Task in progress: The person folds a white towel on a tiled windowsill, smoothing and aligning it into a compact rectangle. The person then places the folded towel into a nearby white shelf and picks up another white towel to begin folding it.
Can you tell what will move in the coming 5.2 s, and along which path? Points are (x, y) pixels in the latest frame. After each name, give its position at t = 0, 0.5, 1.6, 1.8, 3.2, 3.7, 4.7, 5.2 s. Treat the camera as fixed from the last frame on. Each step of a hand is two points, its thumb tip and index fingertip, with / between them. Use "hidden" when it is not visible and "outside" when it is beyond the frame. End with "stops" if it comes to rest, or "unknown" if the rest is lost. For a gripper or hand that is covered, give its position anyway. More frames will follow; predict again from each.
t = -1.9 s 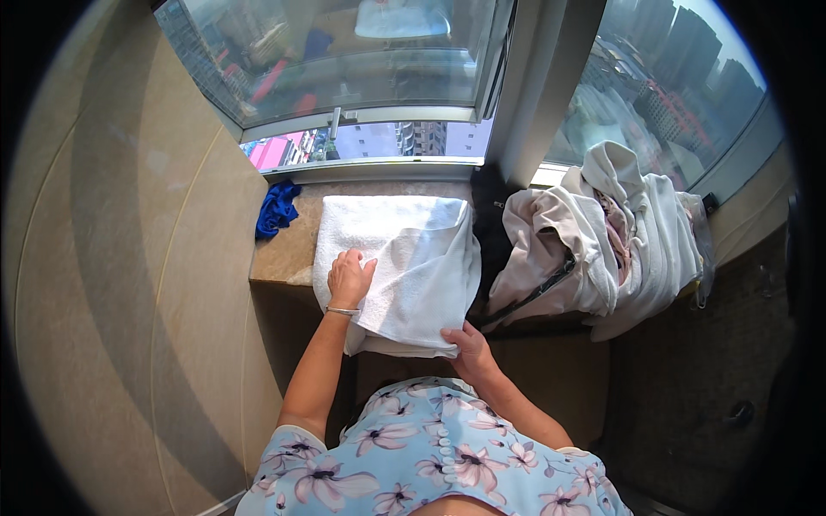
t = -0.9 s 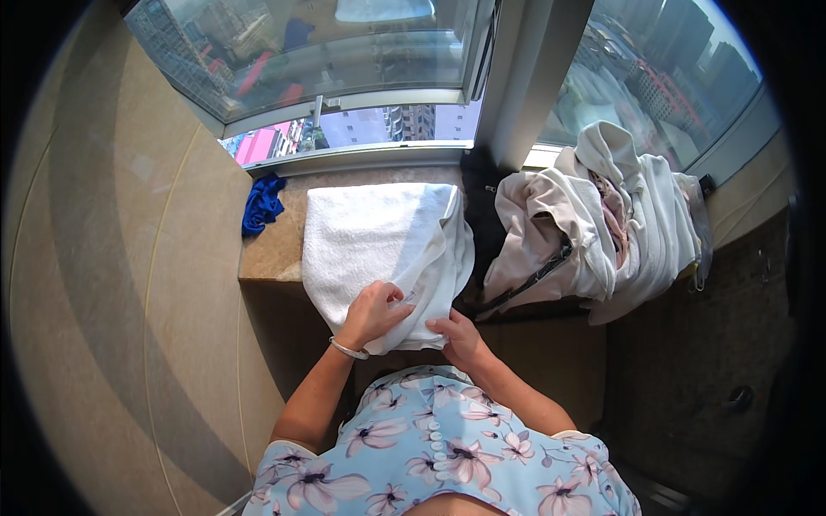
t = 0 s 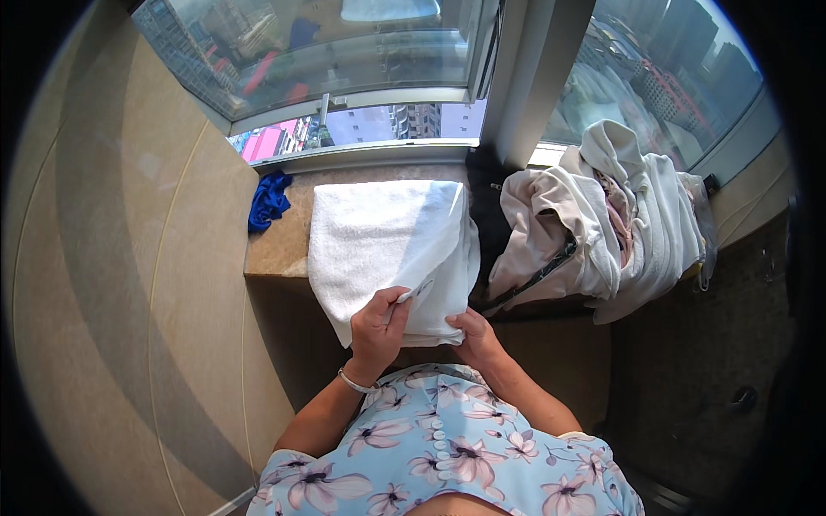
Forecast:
left hand: (406, 305)/(406, 296) (325, 266)/(312, 249) (375, 337)/(353, 326) (328, 325)/(325, 322) (349, 298)/(344, 283) (338, 269)/(337, 268) (356, 254)/(337, 239) (330, 211)/(328, 208)
right hand: (449, 319)/(438, 306) (450, 321)/(438, 308) (465, 311)/(452, 297) (475, 310)/(462, 297) (467, 314)/(454, 303) (461, 315)/(450, 303) (463, 324)/(461, 314) (460, 326)/(453, 317)

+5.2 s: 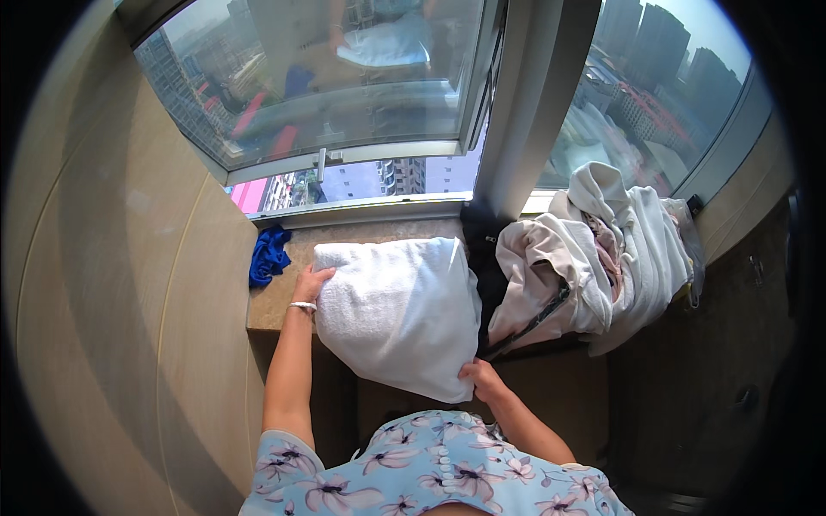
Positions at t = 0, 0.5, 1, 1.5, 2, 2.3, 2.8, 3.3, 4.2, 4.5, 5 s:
white towel: (400, 312) (371, 294) (368, 298) (372, 298) (335, 229) (314, 153) (359, 309) (364, 278) (362, 280) stops
left hand: (331, 266)/(327, 263) (309, 254)/(293, 251) (297, 253)/(295, 261) (309, 254)/(306, 257) (248, 190)/(254, 183) (207, 177)/(206, 158) (296, 372)/(296, 355) (295, 258)/(290, 256) (349, 273)/(337, 253) (344, 273)/(332, 255) (299, 289)/(291, 287)
right hand: (461, 373)/(454, 364) (444, 352)/(451, 345) (417, 251)/(428, 253) (418, 241)/(433, 236) (444, 184)/(443, 172) (459, 136)/(464, 113) (446, 364)/(441, 344) (416, 235)/(423, 230) (361, 278)/(361, 256) (394, 269)/(408, 247) (428, 270)/(447, 264)

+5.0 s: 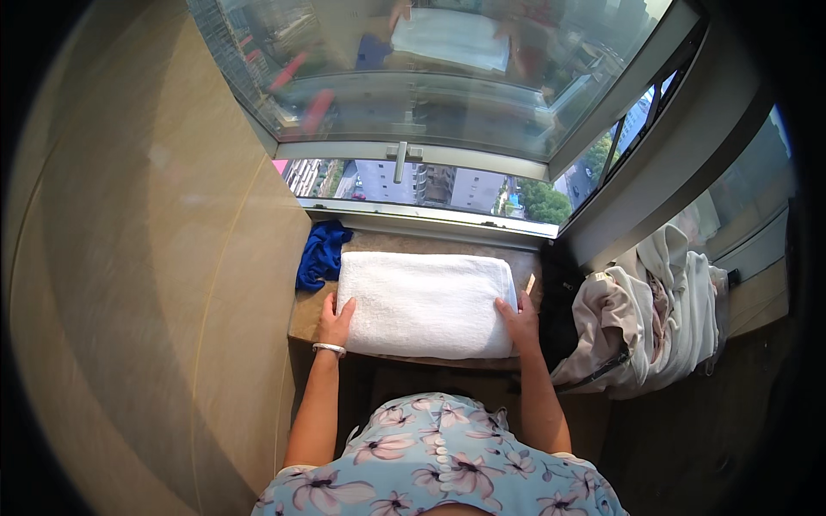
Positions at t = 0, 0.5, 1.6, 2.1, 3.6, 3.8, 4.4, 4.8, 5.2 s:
white towel: (427, 306) (423, 328) outside outside outside outside outside outside outside
left hand: (354, 299)/(342, 290) (362, 330)/(366, 325) outside outside outside outside outside outside outside
right hand: (497, 302)/(512, 295) (491, 313)/(492, 308) outside outside outside outside outside/(217, 514) outside outside/(439, 508)

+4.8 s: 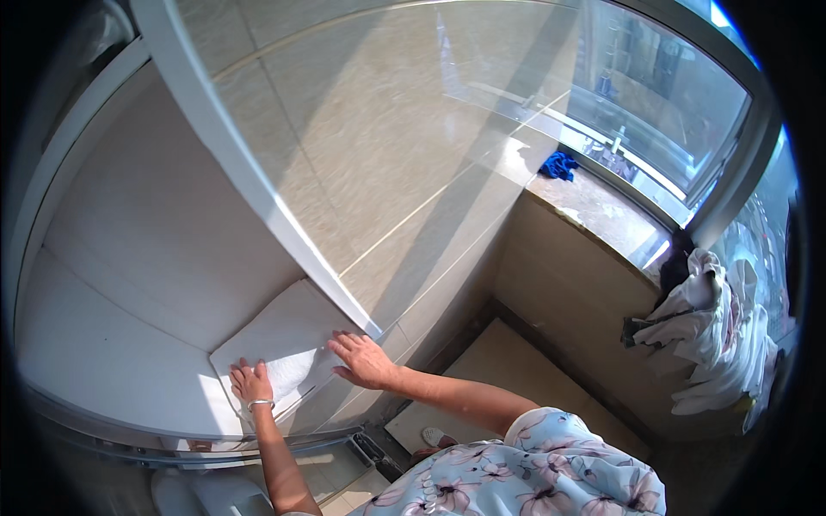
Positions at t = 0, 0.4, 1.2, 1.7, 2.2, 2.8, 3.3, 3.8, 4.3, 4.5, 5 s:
white towel: hidden (745, 290) (745, 290) (745, 290) (754, 282) (761, 296) (697, 352) (673, 423) (640, 449) (632, 437) (583, 394)
left hand: (266, 364)/(244, 359) (478, 399)/(467, 381) (690, 385)/(693, 374) (716, 356)/(718, 345) (715, 354)/(713, 341) (720, 332)/(715, 314) (696, 336)/(694, 329) (688, 415)/(677, 420) (628, 454)/(627, 442) (608, 462)/(600, 444) (570, 417)/(557, 422)
right hand: (342, 371)/(341, 344) (525, 432)/(523, 423) (706, 388)/(705, 384) (742, 318)/(748, 313) (773, 274)/(770, 271) unknown

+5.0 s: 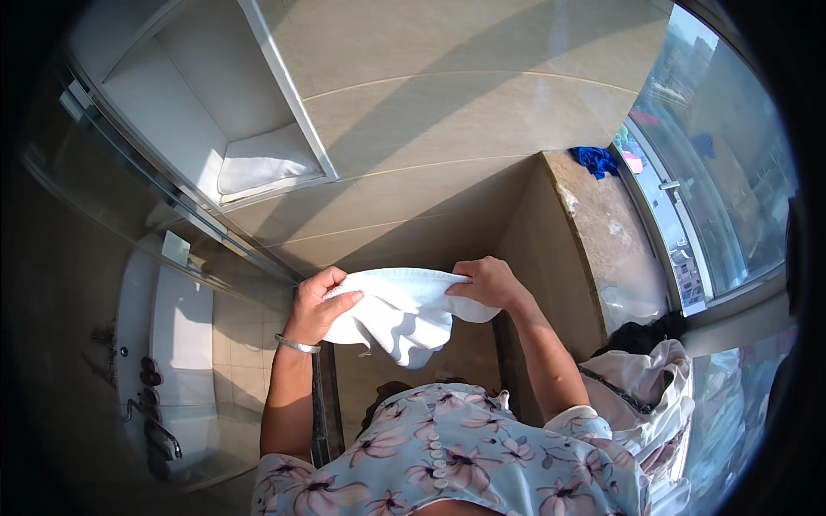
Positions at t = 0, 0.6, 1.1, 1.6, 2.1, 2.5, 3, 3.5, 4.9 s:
white towel: (403, 307) (384, 264) (381, 260) (389, 250) (412, 249) (419, 270) (435, 298) (469, 275) (492, 300)
left hand: (359, 296)/(350, 293) (338, 248)/(329, 263) (366, 257)/(373, 249) (373, 270)/(371, 259) (384, 263)/(382, 244) (406, 250)/(413, 243) (417, 273)/(417, 261) (437, 302)/(439, 292) (469, 308)/(465, 304)
right hand: (448, 289)/(456, 280) (430, 248)/(432, 259) (375, 255)/(372, 258) (386, 246)/(379, 246) (406, 244)/(399, 244) (415, 249)/(427, 234) (423, 265)/(431, 263) (476, 239)/(481, 230) (513, 280)/(523, 277)

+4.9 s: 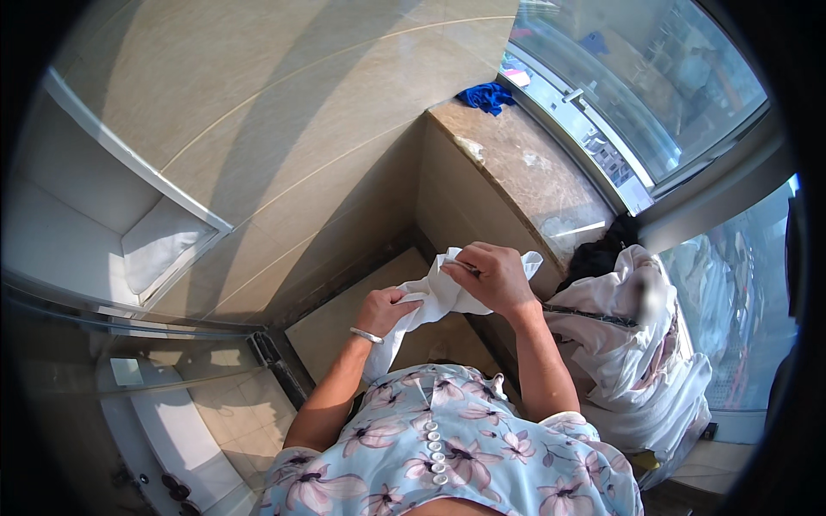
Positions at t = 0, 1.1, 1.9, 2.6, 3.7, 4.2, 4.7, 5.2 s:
white towel: (436, 294) (422, 305) (429, 301) (429, 302) (433, 288) (428, 300) (433, 314) (430, 316)
left hand: (416, 306)/(410, 301) (408, 336)/(396, 330) (390, 300)/(388, 290) (360, 299)/(361, 293) (351, 293)/(343, 289) (391, 288)/(381, 272) (412, 302)/(408, 292) (424, 303)/(419, 296)
right hand: (449, 271)/(458, 263) (429, 295)/(424, 286) (453, 285)/(446, 274) (472, 269)/(463, 265) (491, 253)/(483, 248) (469, 257)/(462, 259) (432, 304)/(430, 294) (433, 309)/(432, 302)

